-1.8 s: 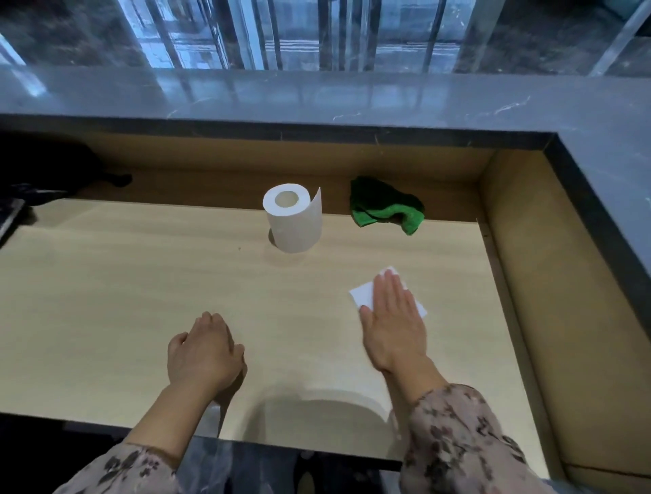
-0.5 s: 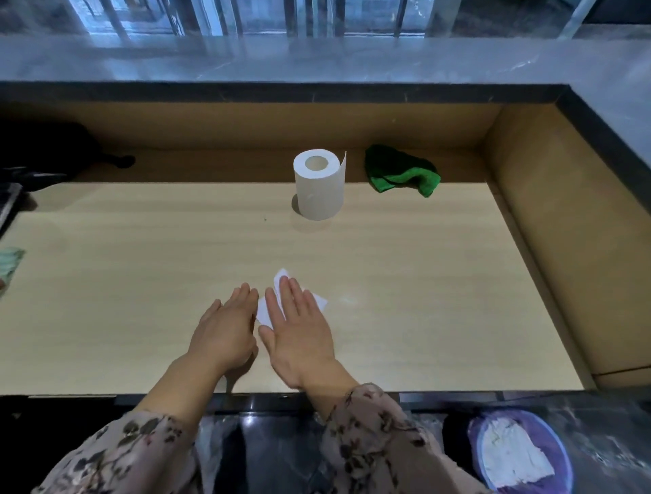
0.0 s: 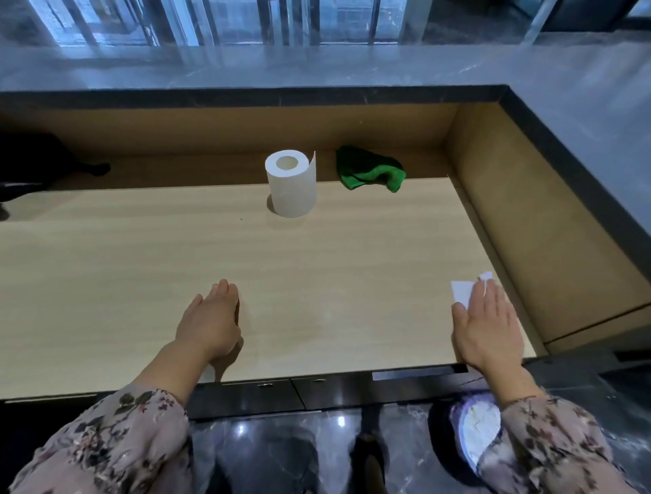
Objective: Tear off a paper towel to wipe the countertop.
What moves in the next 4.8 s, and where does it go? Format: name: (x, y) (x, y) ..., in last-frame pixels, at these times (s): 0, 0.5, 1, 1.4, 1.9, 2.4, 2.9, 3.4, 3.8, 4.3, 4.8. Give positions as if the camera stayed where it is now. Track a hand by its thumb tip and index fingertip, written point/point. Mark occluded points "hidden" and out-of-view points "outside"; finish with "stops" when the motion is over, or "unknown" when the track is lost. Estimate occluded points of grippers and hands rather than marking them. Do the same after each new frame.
white paper towel sheet: (477, 294) (333, 306) (325, 316) (500, 320) (275, 308) (231, 285) (168, 344) (202, 243) (119, 328) (120, 281) (160, 217)
left hand: (226, 319)/(231, 284) (205, 357)/(214, 311) (232, 353)/(239, 299) (245, 355)/(255, 306) (189, 360)/(199, 307) (151, 359)/(162, 307) (145, 366)/(121, 341) (169, 368)/(94, 363) (171, 367)/(82, 365) (176, 365)/(78, 354) (182, 357)/(99, 312)
right hand: (463, 302)/(484, 281) (313, 318)/(342, 293) (309, 343)/(324, 302) (477, 329)/(509, 314) (253, 338)/(273, 299) (225, 314)/(232, 276) (188, 380)/(177, 343) (197, 273)/(200, 244) (148, 348)/(122, 326) (128, 314)/(116, 281) (163, 237)/(158, 213)

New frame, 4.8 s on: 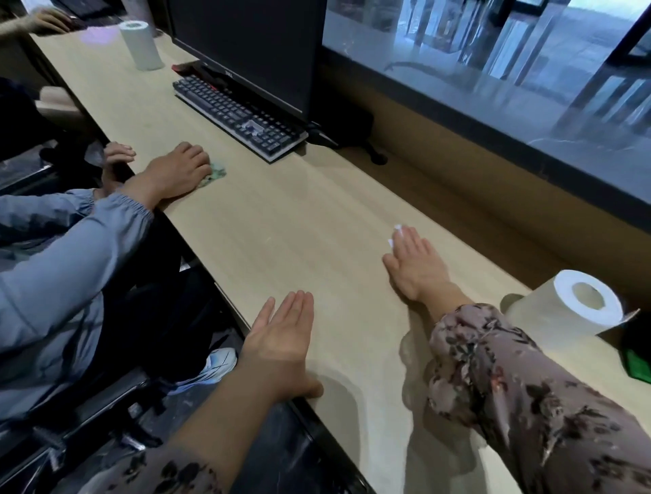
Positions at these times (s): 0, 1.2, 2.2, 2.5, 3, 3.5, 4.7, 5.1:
white paper towel sheet: (397, 234) (401, 206) (433, 257) (438, 251) (464, 280) (567, 398) (515, 299) (501, 266)
white paper roll: (566, 311) (566, 311) (566, 311) (566, 311) (566, 311) (566, 311) (410, 220) (415, 216)
left hand: (326, 376)/(308, 282) (393, 334)/(377, 252) (394, 335)/(376, 256) (392, 335)/(376, 257) (390, 335)/(376, 258) (413, 323)/(412, 253) (425, 217)/(418, 198) (443, 236)/(450, 194)
right hand: (386, 253)/(396, 228) (383, 223)/(397, 207) (410, 277)/(428, 258) (424, 269)/(441, 247) (445, 289)/(472, 279) (538, 397)/(584, 401) (478, 298)/(513, 296) (481, 278)/(499, 263)

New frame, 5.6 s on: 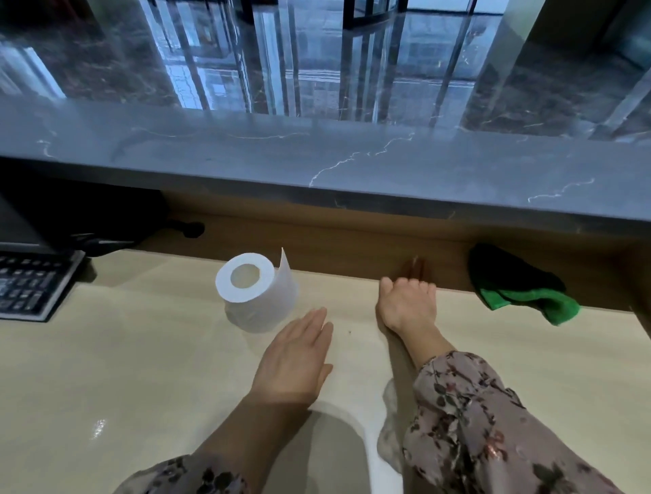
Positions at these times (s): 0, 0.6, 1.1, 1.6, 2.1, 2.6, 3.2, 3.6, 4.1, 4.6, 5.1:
white paper towel sheet: (416, 262) (339, 234) (435, 255) (473, 298) (590, 333) (595, 326) (520, 297) (516, 266) (525, 254) (521, 250) (623, 292)
green cloth: (521, 285) (521, 285) (521, 285) (521, 285) (521, 285) (510, 279) (385, 270) (377, 264) stops
left hand: (334, 365)/(331, 320) (332, 349)/(324, 303) (328, 350)/(319, 320) (334, 356)/(323, 341) (461, 341)/(455, 306) (530, 325)/(515, 290) (407, 315)/(387, 293) (467, 339)/(451, 292) (461, 339)/(444, 291) stops
right hand: (390, 278)/(398, 288) (333, 261)/(335, 248) (417, 279)/(422, 292) (461, 332)/(470, 300) (572, 357)/(578, 336) (590, 361)/(582, 328) (491, 297)/(485, 299) (507, 290)/(504, 305) (510, 284)/(511, 276) (518, 276)/(517, 250) (602, 310)/(607, 314)

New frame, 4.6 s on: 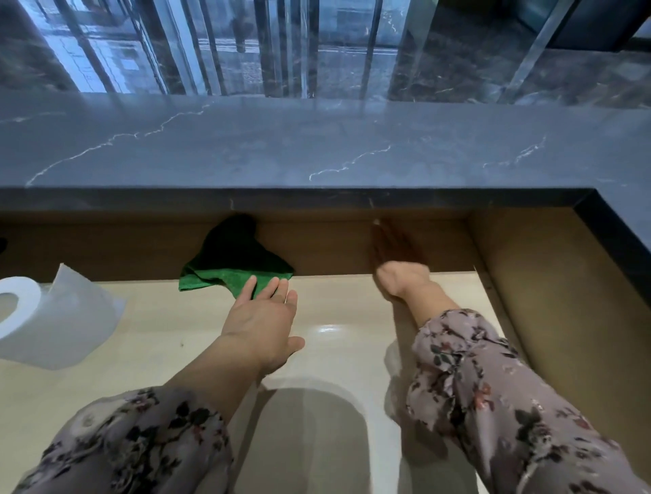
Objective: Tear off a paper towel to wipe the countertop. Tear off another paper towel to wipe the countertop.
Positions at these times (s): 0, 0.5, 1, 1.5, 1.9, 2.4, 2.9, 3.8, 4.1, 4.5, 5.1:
white paper towel sheet: (377, 224) (467, 253) (425, 316) (399, 354) (407, 445) outside outside hidden hidden hidden hidden
left hand: (304, 330)/(294, 280) (304, 332)/(293, 283) (295, 348)/(309, 305) (299, 379)/(323, 326) (314, 440)/(338, 378) outside outside outside outside outside outside
right hand: (374, 251)/(376, 224) (449, 275)/(458, 276) (401, 341)/(423, 314) (390, 423)/(387, 369) outside outside outside outside outside outside unknown

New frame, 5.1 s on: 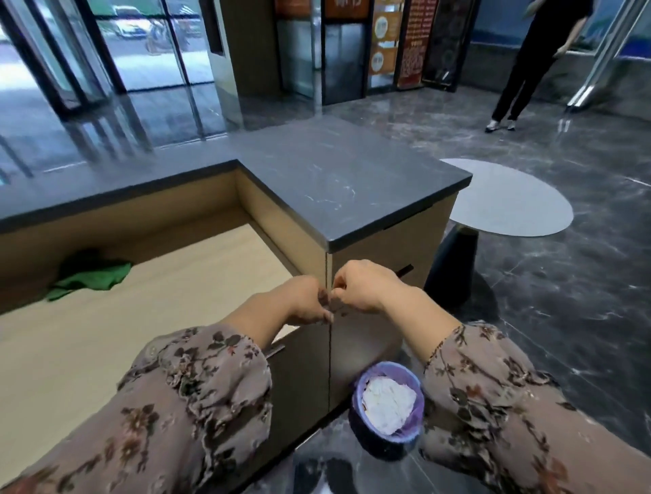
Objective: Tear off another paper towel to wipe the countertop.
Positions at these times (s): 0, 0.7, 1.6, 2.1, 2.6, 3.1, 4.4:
white paper towel sheet: hidden hidden hidden (3, 323) (3, 329) (25, 327) (11, 207)
left hand: (334, 317)/(322, 310) (81, 343)/(71, 341) outside outside outside outside outside
right hand: (330, 289)/(331, 291) (118, 308)/(125, 314) outside outside outside (32, 308)/(37, 311) outside

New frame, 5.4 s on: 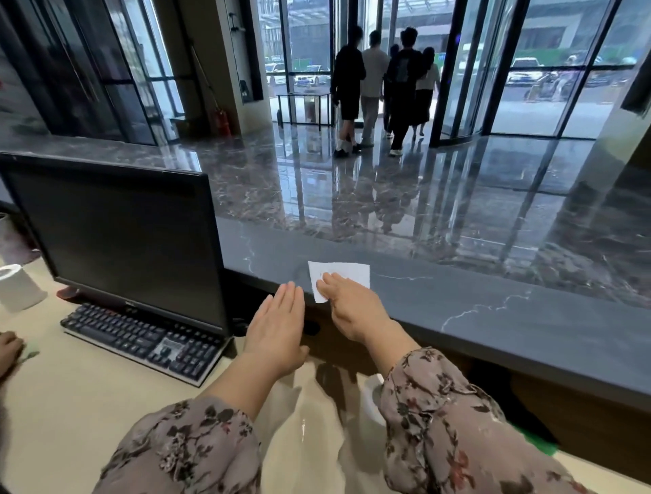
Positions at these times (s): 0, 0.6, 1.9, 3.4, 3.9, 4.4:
white paper towel sheet: (340, 280) (449, 282) (380, 249) (418, 298) (510, 325) outside
left hand: (313, 337)/(299, 278) (328, 341)/(312, 280) (288, 316)/(300, 269) (350, 338)/(357, 286) (424, 351)/(433, 296) (442, 358)/(452, 315)
right hand: (334, 297)/(323, 290) (440, 302)/(439, 288) (370, 262)/(370, 253) (418, 318)/(408, 297) (548, 363)/(514, 327) outside/(645, 335)

